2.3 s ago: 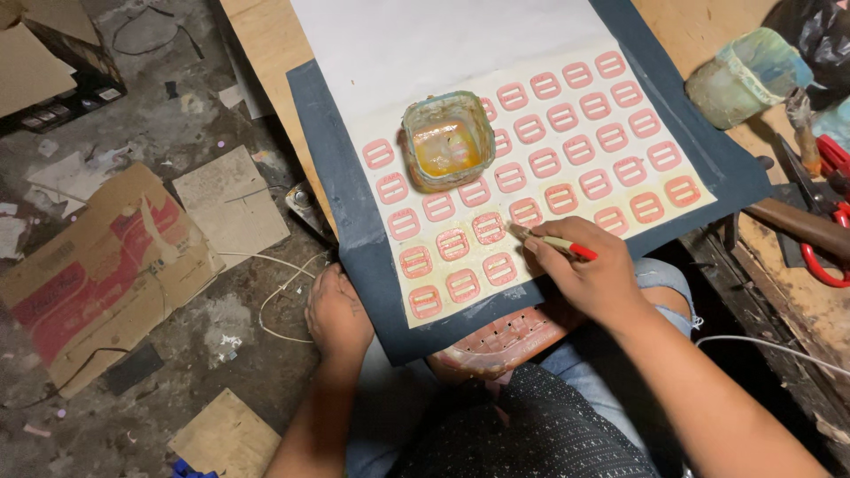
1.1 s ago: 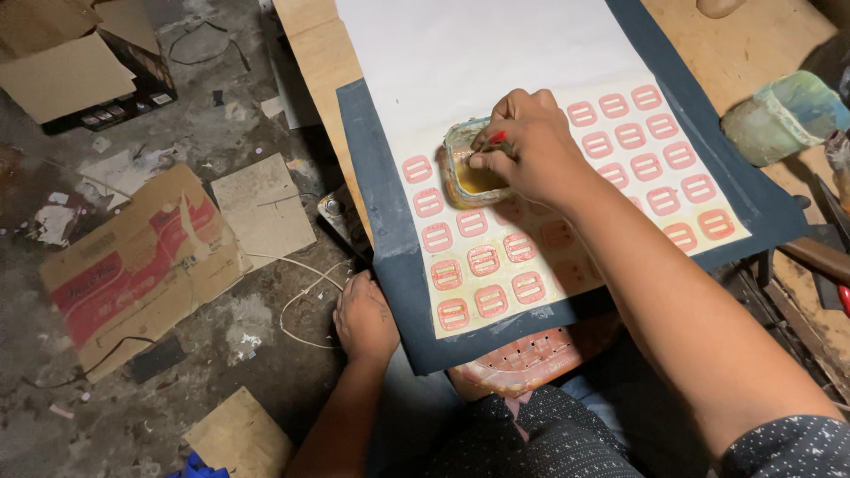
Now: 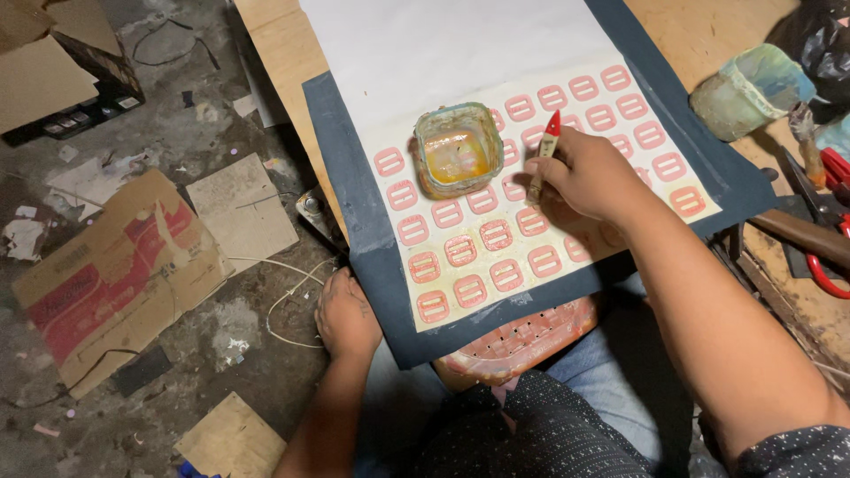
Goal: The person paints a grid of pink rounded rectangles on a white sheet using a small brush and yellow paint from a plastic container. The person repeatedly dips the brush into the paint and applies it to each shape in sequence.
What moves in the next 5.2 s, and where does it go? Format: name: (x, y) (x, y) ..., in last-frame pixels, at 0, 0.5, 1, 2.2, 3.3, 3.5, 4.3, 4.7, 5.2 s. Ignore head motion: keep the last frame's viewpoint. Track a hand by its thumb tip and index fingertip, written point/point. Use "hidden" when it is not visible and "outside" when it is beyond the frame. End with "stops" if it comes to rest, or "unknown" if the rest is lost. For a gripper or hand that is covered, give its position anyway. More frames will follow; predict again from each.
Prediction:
small brush with red-tipped handle: (543, 157) (567, 161) (548, 200) (511, 193) (556, 175) (538, 184) (535, 192) (553, 242) (550, 267)
square plastic container of yellow paint: (457, 150) (457, 150) (457, 150) (487, 178) (440, 151) stops
left hand: (354, 273)/(353, 267) (355, 273)/(351, 266) (350, 274)/(340, 258) (482, 218)/(449, 149) (351, 176)/(362, 157) (352, 173)/(354, 151) (354, 174)/(333, 151) (353, 171)/(321, 150) (352, 170)/(324, 149)
right hand: (534, 163)/(542, 158) (551, 177)/(546, 177) (538, 215)/(533, 207) (510, 195)/(513, 180) (541, 178)/(545, 180) (526, 189)/(529, 180) (527, 200)/(530, 193) (537, 251)/(547, 240) (543, 283)/(539, 271)

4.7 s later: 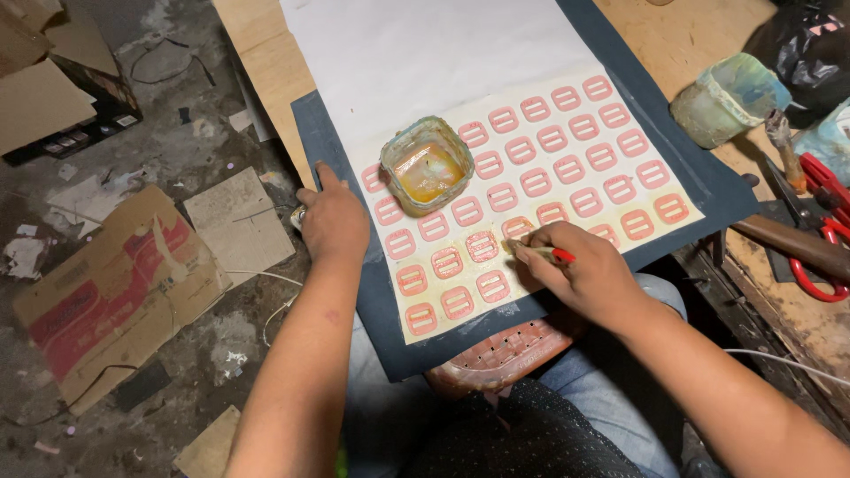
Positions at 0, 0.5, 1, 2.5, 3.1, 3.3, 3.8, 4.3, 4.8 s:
small brush with red-tipped handle: (541, 251) (538, 276) (554, 209) (556, 218) (663, 181) (684, 196) (614, 211) (619, 180) (636, 194)
right hand: (525, 261)/(534, 250) (531, 293)/(526, 280) (547, 219)/(546, 213) (548, 226)/(543, 224) (656, 177)/(650, 177) (653, 192)/(663, 183) (590, 216)/(591, 207) (592, 180)/(597, 178) (612, 199)/(613, 198)

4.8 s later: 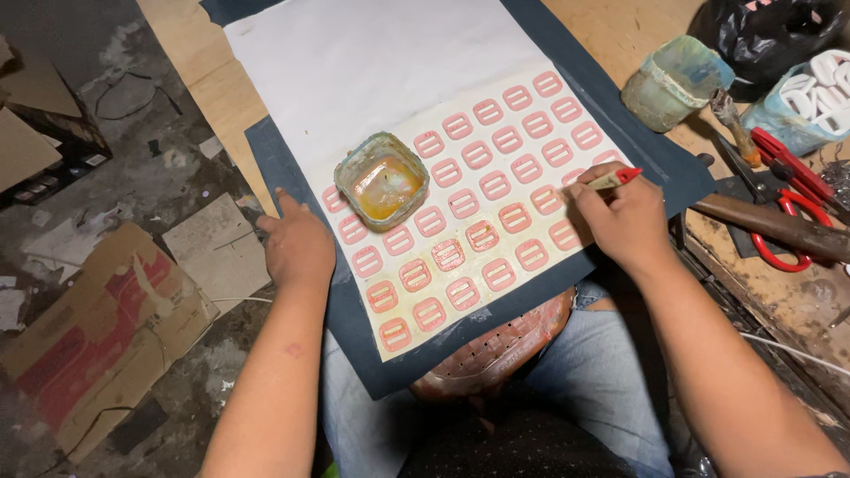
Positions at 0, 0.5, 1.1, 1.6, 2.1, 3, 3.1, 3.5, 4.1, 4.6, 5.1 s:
small brush with red-tipped handle: (600, 183) (525, 217) (515, 214) (572, 221) (512, 205) (537, 236) (528, 250) (528, 242) (530, 252) (514, 247) (537, 209)
left hand: (305, 208)/(272, 191) (296, 211)/(266, 188) (320, 271)/(320, 252) (334, 312)/(330, 289) (338, 312)/(334, 286) (340, 308)/(337, 279) (340, 309)/(334, 279) (340, 310)/(334, 277) (339, 309)/(332, 274) stops
right hand: (577, 191)/(578, 189) (508, 226)/(508, 217) (501, 218)/(498, 217) (562, 218)/(566, 208) (495, 208)/(501, 220) (526, 250)/(514, 242) (524, 259)/(511, 252) (519, 263)/(510, 258) (524, 259)/(511, 253) (508, 259)/(500, 249) (520, 221)/(515, 207)

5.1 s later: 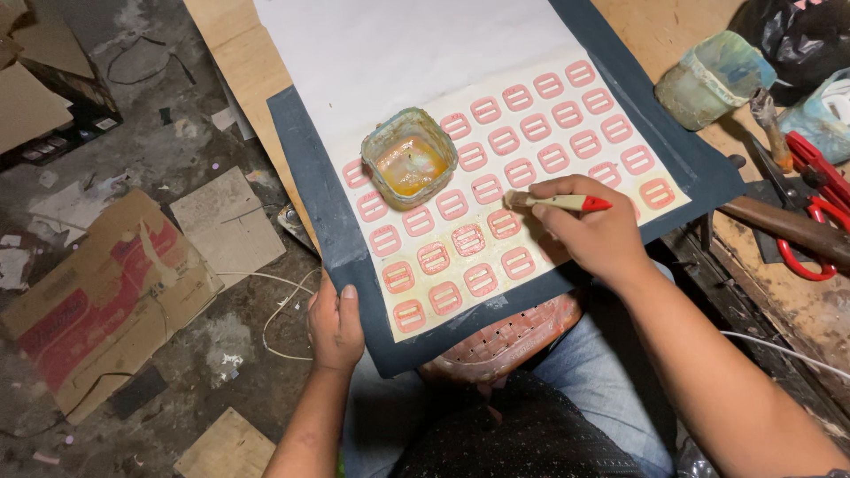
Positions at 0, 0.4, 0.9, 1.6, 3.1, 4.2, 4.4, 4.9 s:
small brush with red-tipped handle: (558, 202) (523, 182) (567, 211) (520, 218) (503, 203) (510, 206) (485, 232) (470, 261)
right hand: (539, 212)/(535, 198) (509, 195)/(516, 192) (545, 215)/(549, 217) (506, 234)/(503, 231) (479, 205)/(489, 222) (490, 213)/(490, 221) (470, 239)/(473, 236) (457, 272)/(454, 267)

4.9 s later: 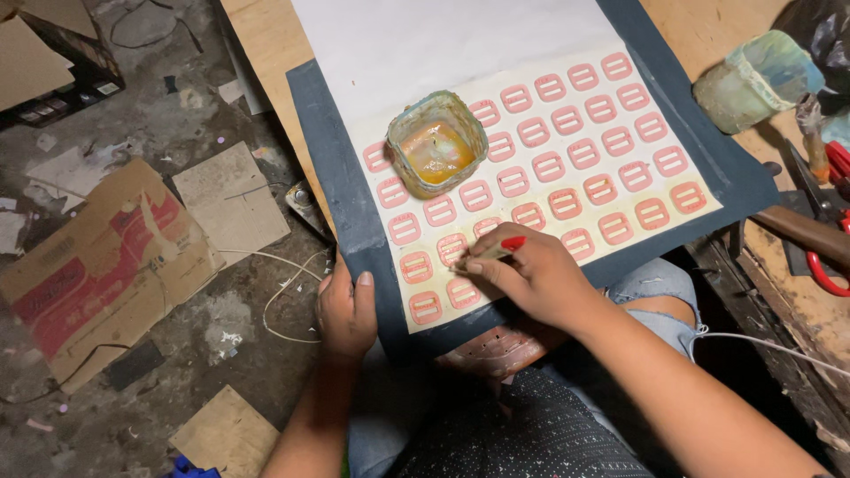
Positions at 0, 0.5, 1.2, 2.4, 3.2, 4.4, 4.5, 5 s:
small brush with red-tipped handle: (489, 255) (549, 155) (443, 153) (683, 158) (631, 143) (614, 146) (632, 144) (622, 181)
right hand: (475, 266)/(472, 260) (527, 161)/(521, 154) (449, 167)/(442, 160) (659, 163)/(665, 160) (609, 153)/(608, 151) (599, 161)/(601, 153) (611, 161)/(621, 156) (596, 188)/(605, 201)

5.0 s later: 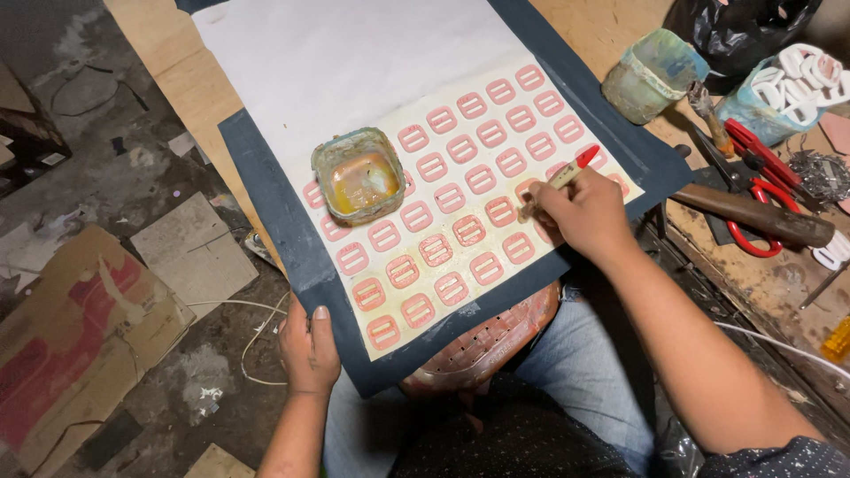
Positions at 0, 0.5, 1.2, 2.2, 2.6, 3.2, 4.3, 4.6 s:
small brush with red-tipped handle: (559, 179) (578, 174) (533, 149) (613, 139) (598, 186) (594, 145) (618, 179) (603, 182)
right hand: (536, 189)/(548, 200) (556, 180)/(560, 183) (523, 168)/(535, 164) (594, 140)/(589, 146) (577, 187)/(578, 177) (577, 151)/(586, 157) (591, 180)/(590, 178) (585, 179)/(584, 176)

